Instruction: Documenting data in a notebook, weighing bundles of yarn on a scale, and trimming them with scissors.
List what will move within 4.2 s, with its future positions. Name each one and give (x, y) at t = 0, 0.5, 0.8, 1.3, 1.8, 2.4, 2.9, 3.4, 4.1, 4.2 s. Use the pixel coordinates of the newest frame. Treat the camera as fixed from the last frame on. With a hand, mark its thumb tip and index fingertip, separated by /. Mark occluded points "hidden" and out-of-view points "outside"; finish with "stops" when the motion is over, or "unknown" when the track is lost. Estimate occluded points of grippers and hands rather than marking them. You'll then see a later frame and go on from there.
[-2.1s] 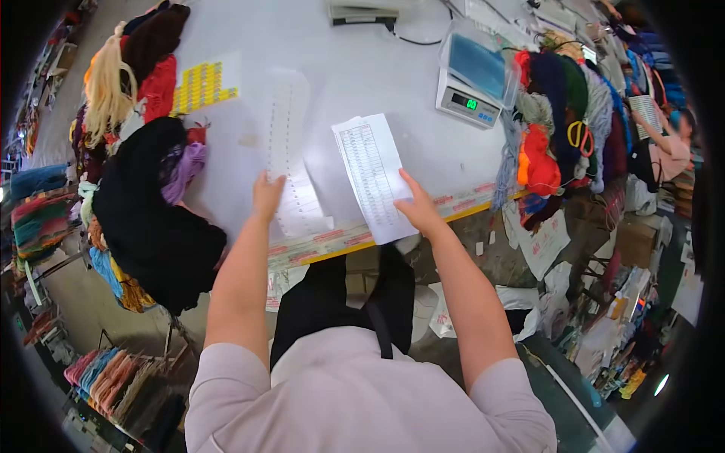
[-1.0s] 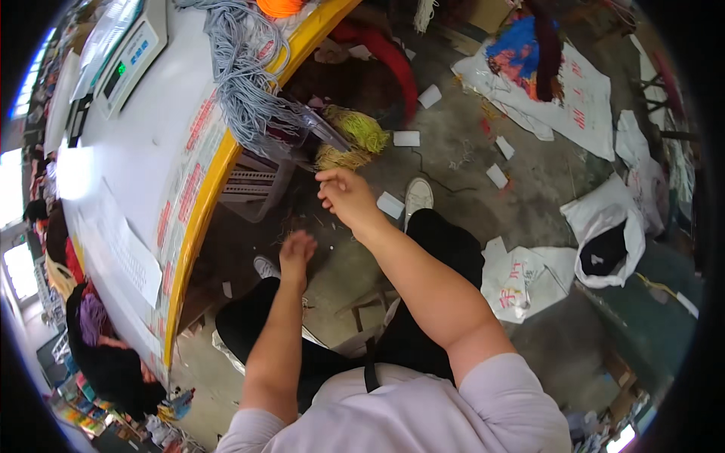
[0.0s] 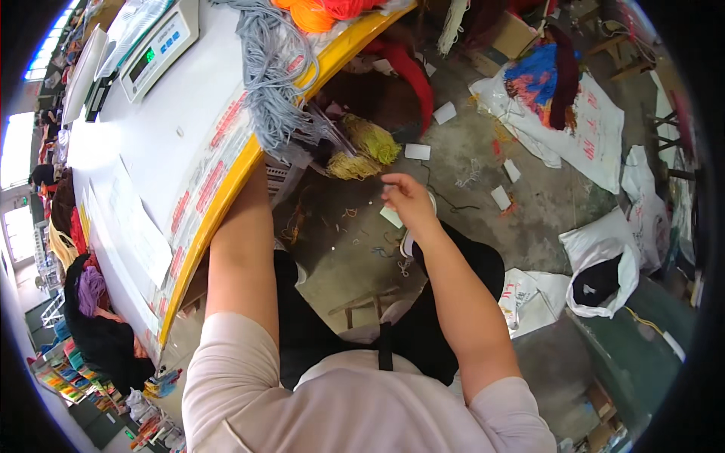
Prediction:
red-covered notebook: hidden (325, 204) (316, 346) (141, 329) (151, 331) (150, 292) (151, 298) (147, 296) (141, 295) (141, 295)
pink and black pen: hidden hidden hidden hidden (131, 334) (131, 334) (111, 273) (66, 318) (93, 336) (91, 337)
left hand: (274, 145)/(271, 142) (299, 213)/(300, 217) (327, 387)/(308, 372) (175, 363)/(131, 344) (159, 359)/(147, 349) (183, 338)/(172, 324) (184, 326)/(175, 318) (181, 325)/(172, 318) (174, 321)/(164, 314) (173, 320)/(163, 313)
right hand: (386, 187)/(381, 180) (388, 319)/(407, 290) (348, 372)/(349, 365) (187, 353)/(172, 335) (189, 333)/(189, 319) (178, 267)/(167, 239) (135, 241)/(140, 228) (77, 221)/(79, 216) (110, 267)/(143, 293) (108, 262)/(138, 293)

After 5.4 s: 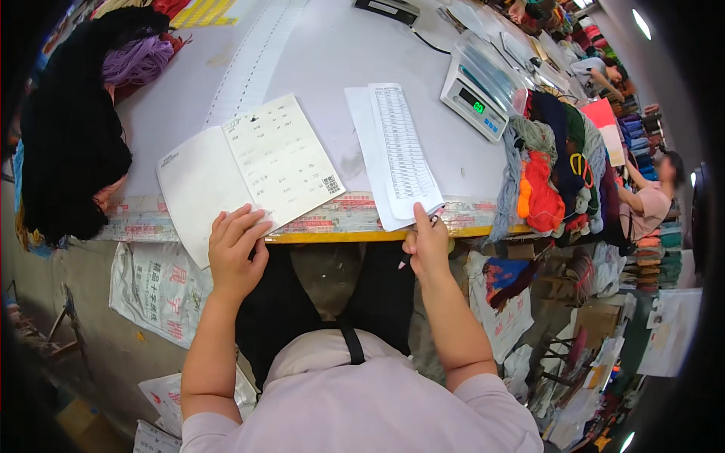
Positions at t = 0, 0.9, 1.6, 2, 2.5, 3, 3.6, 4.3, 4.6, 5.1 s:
printed table sheets: (395, 155) (381, 149) stops
pink and black pen: (421, 238) (313, 211) (290, 220) (293, 221) (292, 221) (297, 219) (305, 214) (321, 210) (316, 210) (340, 215)
left hand: (257, 239)/(266, 226) (265, 231)/(258, 214) (264, 234)/(263, 223) (265, 235)/(264, 222) unknown
right hand: (421, 207)/(417, 208) (295, 194)/(304, 197) (286, 211)/(300, 218) (288, 211)/(302, 219) (290, 211)/(301, 218) (291, 210)/(303, 219) (300, 203)/(310, 214) stops

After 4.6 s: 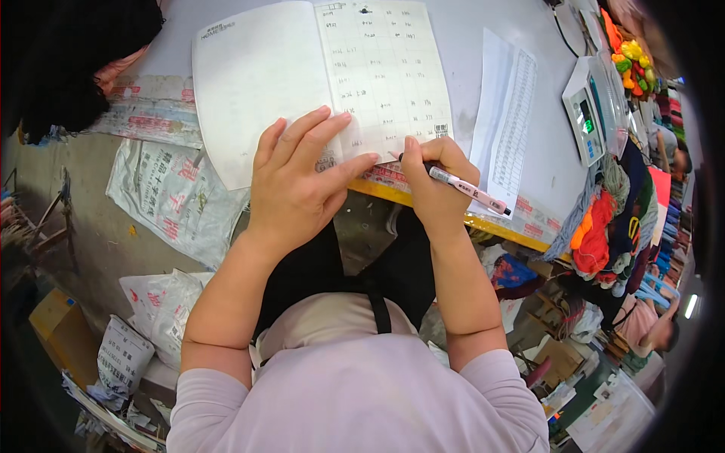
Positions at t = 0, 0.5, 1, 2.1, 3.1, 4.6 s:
printed table sheets: (505, 119) (505, 119) (505, 119) (506, 128) (515, 129) (515, 106)
red-covered notebook: (326, 91) (329, 82) (329, 81) (327, 81) (337, 80) (331, 80)
pink and black pen: (453, 182) (448, 191) (451, 187) (509, 258) (517, 227) (475, 176)
left hand: (336, 180)/(369, 159) (332, 181)/(370, 162) (334, 177)/(370, 158) (332, 173)/(368, 157) (334, 168)/(361, 155) (364, 147)/(378, 121)
right hand: (406, 143)/(418, 163) (405, 147)/(414, 166) (410, 142)/(418, 163) (509, 196)/(533, 174) (529, 201)/(541, 195) (438, 131)/(442, 147)

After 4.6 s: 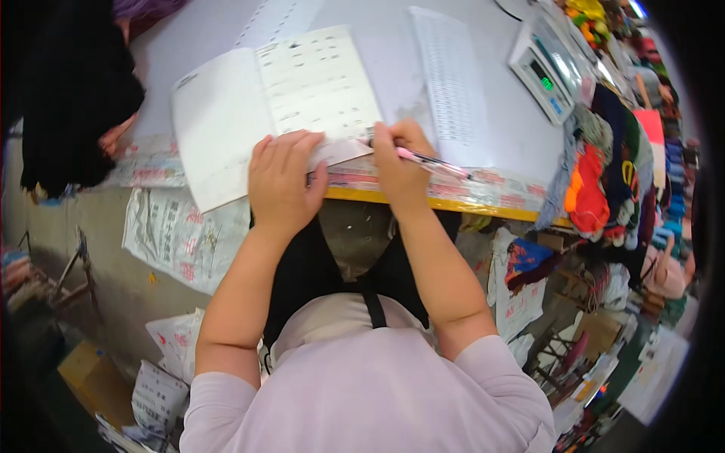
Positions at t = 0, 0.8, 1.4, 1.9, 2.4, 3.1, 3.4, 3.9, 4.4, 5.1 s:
red-covered notebook: (272, 113) (271, 116) (270, 116) (272, 115) (274, 112) (271, 116) (270, 115) (270, 115) (270, 114) (275, 150)
pink and black pen: (417, 159) (411, 164) (415, 163) (426, 158) (415, 161) (421, 160) (423, 160) (421, 159) (445, 170) (399, 243)
left hand: (314, 160)/(316, 136) (317, 174)/(341, 154) stops
right hand: (371, 129)/(379, 142) (369, 140)/(383, 158) (371, 138)/(384, 157) (385, 132)/(396, 152) (374, 135)/(386, 153) (380, 136)/(391, 154) (380, 136)/(392, 155) (381, 134)/(392, 155) (418, 138)/(415, 157) (394, 228)/(398, 190)

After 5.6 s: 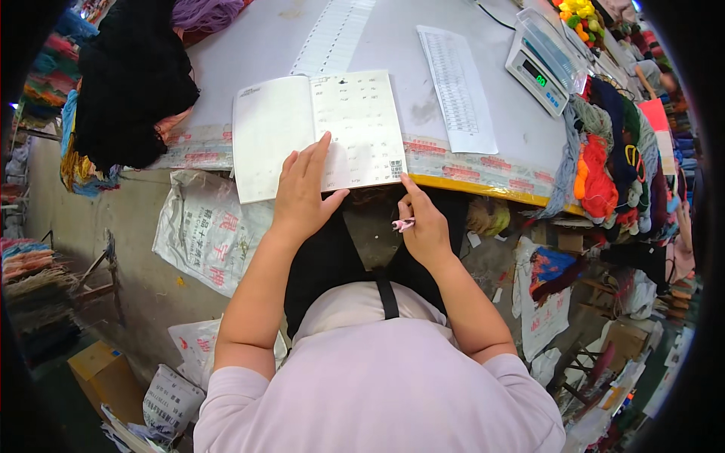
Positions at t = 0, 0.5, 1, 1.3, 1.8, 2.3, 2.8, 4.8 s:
red-covered notebook: (316, 134) (323, 141) (327, 136) (325, 128) (327, 126) (324, 126) (323, 127) (335, 135)
pink and black pen: (404, 224) (405, 226) (397, 225) (398, 226) (389, 225) (383, 225) (389, 224) (389, 115)
right hand: (405, 207)/(406, 176) (408, 206)/(407, 176) (403, 206)/(404, 175) (404, 207)/(402, 175) (394, 210)/(397, 173) (389, 211)/(392, 173) (391, 208)/(392, 172) (391, 127)/(380, 127)

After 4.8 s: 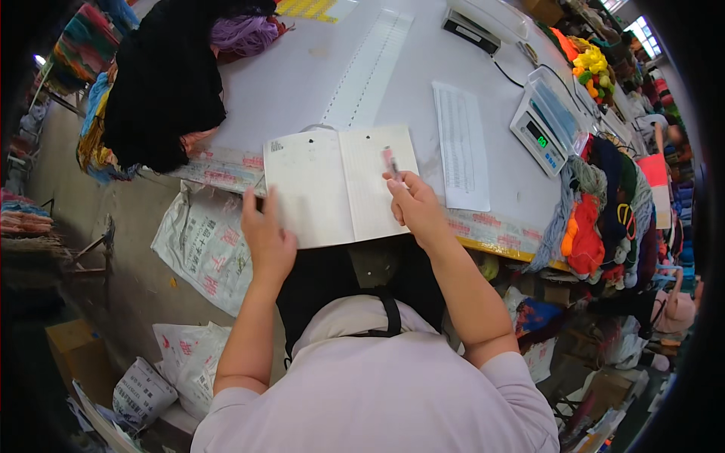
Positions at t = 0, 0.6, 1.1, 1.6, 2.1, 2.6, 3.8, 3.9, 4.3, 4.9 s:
red-covered notebook: (344, 187) (352, 195) (345, 197) (345, 197) (345, 197) (348, 188) (499, 295) (485, 265) hidden hidden
pink and black pen: (393, 170) (391, 155) (377, 128) (378, 140) (377, 144) (380, 157) hidden hidden hidden hidden
left hand: (285, 224)/(276, 192) (367, 141)/(366, 134) (369, 133)/(367, 135) (369, 129)/(365, 131) (367, 132)/(371, 123) (239, 214)/(264, 204) (375, 249)/(380, 215) (365, 241)/(369, 209) (360, 187)/(360, 155) (327, 154)/(302, 122)
right hand: (393, 180)/(384, 178) (388, 153)/(387, 148) (379, 135)/(379, 119) (378, 146)/(377, 130) (375, 151)/(380, 136) (412, 224)/(415, 217) (499, 299)/(498, 291) (492, 264)/(492, 258) (475, 257)/(475, 255) (441, 213)/(451, 188)

